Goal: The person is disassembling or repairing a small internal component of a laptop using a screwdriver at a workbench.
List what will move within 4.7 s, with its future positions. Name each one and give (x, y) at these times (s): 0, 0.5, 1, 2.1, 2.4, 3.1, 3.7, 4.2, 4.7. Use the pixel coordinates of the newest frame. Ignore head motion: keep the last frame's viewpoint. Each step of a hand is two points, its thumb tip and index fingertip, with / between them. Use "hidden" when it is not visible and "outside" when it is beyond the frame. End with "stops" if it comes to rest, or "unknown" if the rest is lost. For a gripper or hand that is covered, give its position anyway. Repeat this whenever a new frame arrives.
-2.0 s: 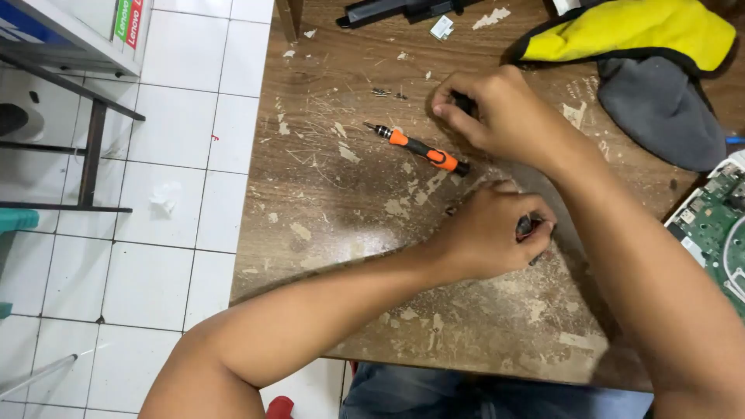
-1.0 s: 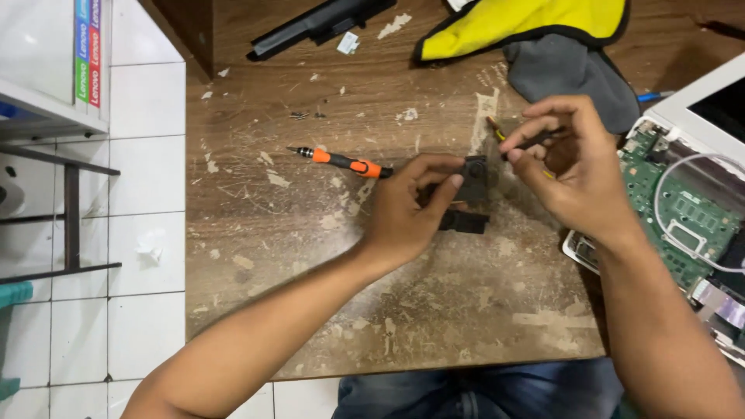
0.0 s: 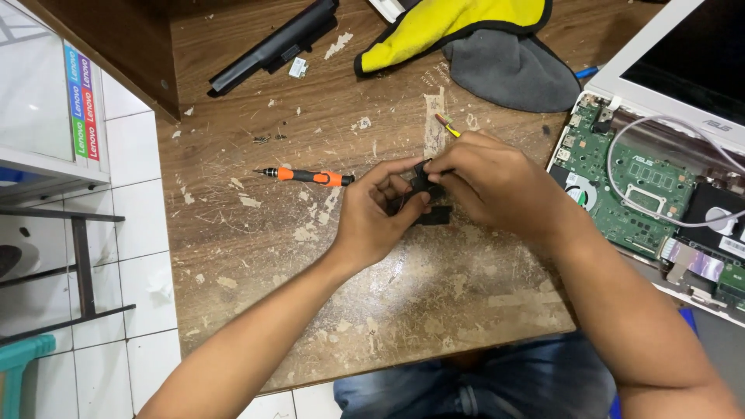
black laptop speaker module: (421, 183) (427, 187) (423, 186) (423, 181) (421, 179) (424, 187) (428, 198) (431, 192) (428, 190)
small flat black tool: (453, 161) (455, 160) hidden (457, 161) hidden hidden hidden (465, 152) hidden
left hand: (425, 199)/(420, 159) (426, 204)/(424, 167) (427, 204)/(425, 161) (422, 200)/(418, 158) (424, 200)/(416, 162) (425, 207)/(423, 170) (425, 211)/(431, 173) (426, 212)/(431, 179) (425, 205)/(427, 173)
right hand: (433, 178)/(429, 178) (434, 164)/(433, 158) (428, 192)/(428, 187) (440, 165)/(439, 163) (444, 159)/(448, 155) (443, 157)/(443, 156) (427, 182)/(427, 177) (443, 152)/(441, 153) (437, 166)/(441, 162)

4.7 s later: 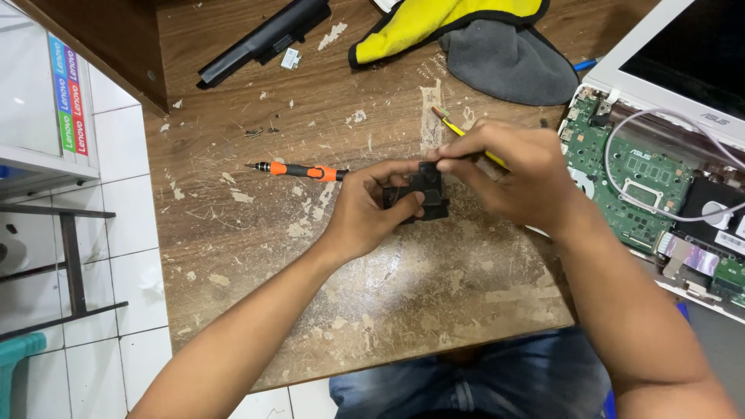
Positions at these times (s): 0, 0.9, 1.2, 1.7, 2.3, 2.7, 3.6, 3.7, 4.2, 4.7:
left hand: (423, 200)/(425, 168) (416, 192)/(418, 160) (414, 193)/(418, 161) (420, 192)/(419, 159) (422, 201)/(425, 166) (419, 196)/(422, 162) (421, 200)/(425, 165) (422, 199)/(426, 166) (424, 199)/(426, 180) (427, 195)/(423, 183)
right hand: (436, 160)/(440, 157) (432, 159)/(439, 154) (438, 157)/(444, 156) (430, 191)/(428, 190) (436, 171)/(433, 173) (439, 165)/(437, 167) (426, 182)/(424, 179) (426, 180)/(423, 178) (436, 157)/(438, 151) (436, 172)/(433, 166)

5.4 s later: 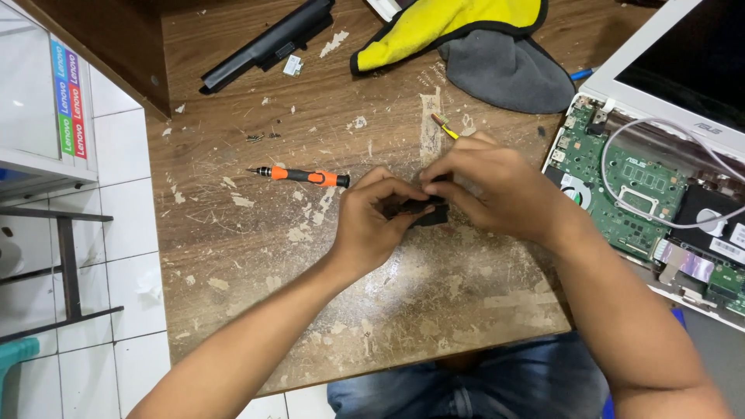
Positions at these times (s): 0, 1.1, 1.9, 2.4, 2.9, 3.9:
black laptop speaker module: (419, 205) (421, 203) (426, 196) (427, 194) (418, 188) (415, 208)
small flat black tool: hidden hidden (456, 170) (474, 150) (463, 151) (450, 161)
left hand: (422, 207)/(421, 196) (414, 204)/(422, 205) (417, 201)/(419, 200) (415, 195)/(413, 205) (427, 203)/(414, 197) (434, 207)/(429, 178)
right hand: (427, 190)/(423, 184) (441, 198)/(438, 199) (437, 182)/(433, 179) (459, 148)/(462, 140) (455, 160)/(449, 150) (429, 183)/(426, 141)

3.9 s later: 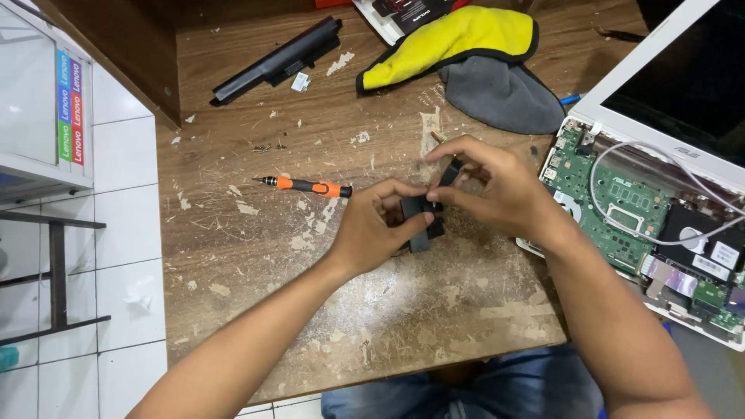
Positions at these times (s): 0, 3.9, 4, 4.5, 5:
black laptop speaker module: (414, 218) (403, 201) (400, 195) (403, 212) (409, 206)
small flat black tool: (449, 175) (427, 176) (425, 170) (439, 181) (441, 184)
left hand: (433, 217)/(428, 190) (428, 193)/(430, 186) (424, 194)/(430, 186) (436, 210)/(432, 202) (424, 212)/(427, 191)

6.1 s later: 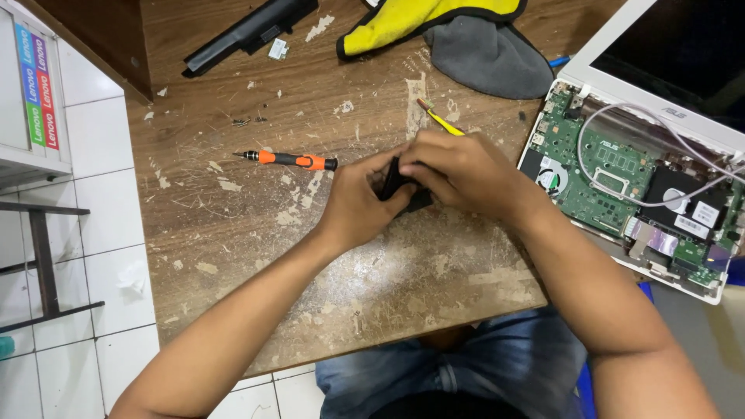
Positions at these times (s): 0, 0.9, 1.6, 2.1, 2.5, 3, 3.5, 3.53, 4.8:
right hand: (402, 167)/(400, 172) (412, 153)/(411, 152) (407, 168)/(401, 171) (407, 166)/(403, 168) (407, 171)/(401, 174) (409, 167)/(402, 169) (406, 170)/(399, 174) (406, 167)/(400, 171) (396, 175)/(395, 176)

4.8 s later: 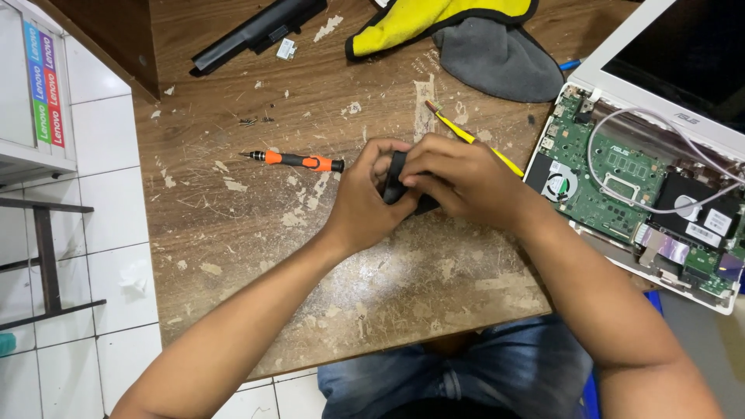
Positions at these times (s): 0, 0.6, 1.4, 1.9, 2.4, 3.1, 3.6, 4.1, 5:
black laptop speaker module: (396, 177) (394, 170) (395, 165) (396, 162) (400, 166) (401, 161) (402, 163) (401, 178) (409, 163)
left hand: (419, 190)/(407, 152) (416, 186)/(400, 148) (412, 179)/(394, 144) (409, 176)/(396, 143) (388, 161)/(398, 144) (387, 152)/(399, 138) (387, 154)/(399, 141) (392, 157)/(406, 150) (400, 163)/(413, 135)
right hand: (405, 177)/(404, 178) (408, 171)/(406, 173) (413, 169)/(413, 173) (413, 165)/(416, 170) (413, 169)/(412, 169) (424, 157)/(421, 160) (423, 158)/(418, 162) (412, 174)/(410, 176) (416, 161)/(410, 163)

